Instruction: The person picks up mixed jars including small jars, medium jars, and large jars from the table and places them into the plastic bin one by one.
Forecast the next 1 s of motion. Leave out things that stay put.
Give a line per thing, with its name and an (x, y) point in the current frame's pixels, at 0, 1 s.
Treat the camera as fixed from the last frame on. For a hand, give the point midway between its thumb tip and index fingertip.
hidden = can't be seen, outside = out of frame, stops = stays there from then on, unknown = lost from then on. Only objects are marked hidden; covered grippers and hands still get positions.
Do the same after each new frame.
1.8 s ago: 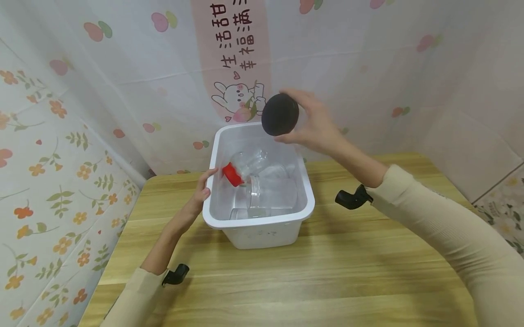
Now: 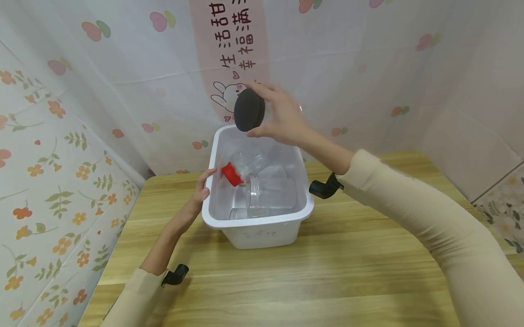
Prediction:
clear jar with black lid: (262, 110) (251, 112)

